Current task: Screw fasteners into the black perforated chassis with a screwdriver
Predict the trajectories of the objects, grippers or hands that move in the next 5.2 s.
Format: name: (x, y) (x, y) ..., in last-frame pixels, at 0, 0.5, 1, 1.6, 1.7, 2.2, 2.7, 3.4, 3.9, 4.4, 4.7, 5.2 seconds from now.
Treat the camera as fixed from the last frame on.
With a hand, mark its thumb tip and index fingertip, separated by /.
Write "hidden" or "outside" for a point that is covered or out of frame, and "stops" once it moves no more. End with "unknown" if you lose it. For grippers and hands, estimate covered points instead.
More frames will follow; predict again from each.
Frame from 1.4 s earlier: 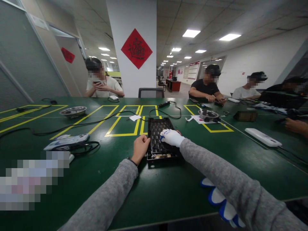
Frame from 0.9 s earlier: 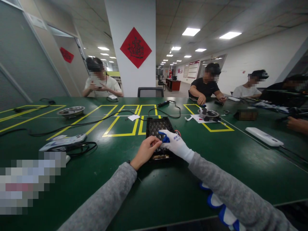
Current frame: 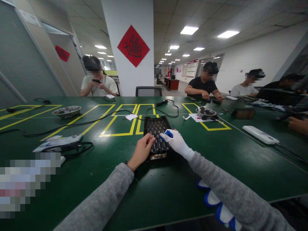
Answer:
left hand: (155, 139)/(154, 143) (157, 141)/(156, 145) (159, 142)/(161, 145) (159, 143)/(162, 150) (160, 143)/(162, 150) (160, 143)/(161, 150) (160, 143)/(163, 150) (161, 145)/(165, 152) (161, 145)/(165, 152) (162, 146)/(166, 152) (161, 145)/(166, 151) (147, 136)/(146, 131)
right hand: (161, 135)/(164, 139) (159, 142)/(159, 142) (167, 147)/(167, 147) (165, 152)/(165, 149) (165, 152)/(165, 150) (165, 151)/(166, 150) (166, 150)/(167, 150) (166, 150)/(167, 150) (165, 149)/(168, 151) (167, 138)/(168, 140) (177, 133)/(178, 133) (176, 134)/(179, 137)

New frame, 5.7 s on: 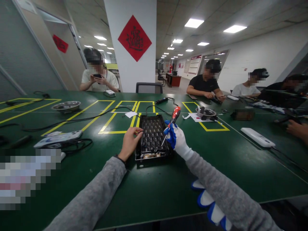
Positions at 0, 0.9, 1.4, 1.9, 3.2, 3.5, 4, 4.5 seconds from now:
left hand: (144, 135)/(144, 132) (160, 147)/(162, 148) (161, 148)/(162, 148) (161, 148)/(161, 148) (160, 148)/(162, 147) (161, 148)/(161, 146) (159, 146)/(159, 148) (159, 146)/(159, 147)
right hand: (172, 124)/(167, 123) (169, 132)/(164, 128) (168, 133)/(163, 129) stops

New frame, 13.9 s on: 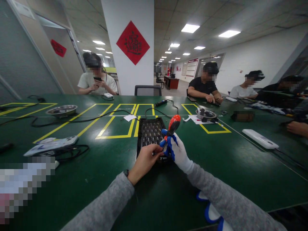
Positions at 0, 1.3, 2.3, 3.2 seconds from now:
red and black screwdriver: (171, 132) (171, 131) (170, 131) (135, 125)
left hand: (163, 153)/(163, 152) (163, 153)/(164, 152) (161, 153)/(166, 151) (138, 134)/(136, 128)
right hand: (170, 138)/(165, 133) (171, 138)/(165, 133) (170, 138)/(166, 134) (173, 142)/(176, 129)

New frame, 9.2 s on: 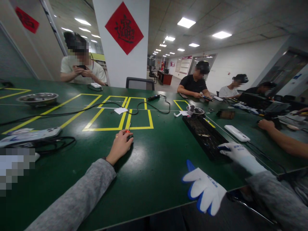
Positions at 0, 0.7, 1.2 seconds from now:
right hand: (222, 151)/(218, 148) (218, 136)/(218, 132) (215, 128)/(217, 131)

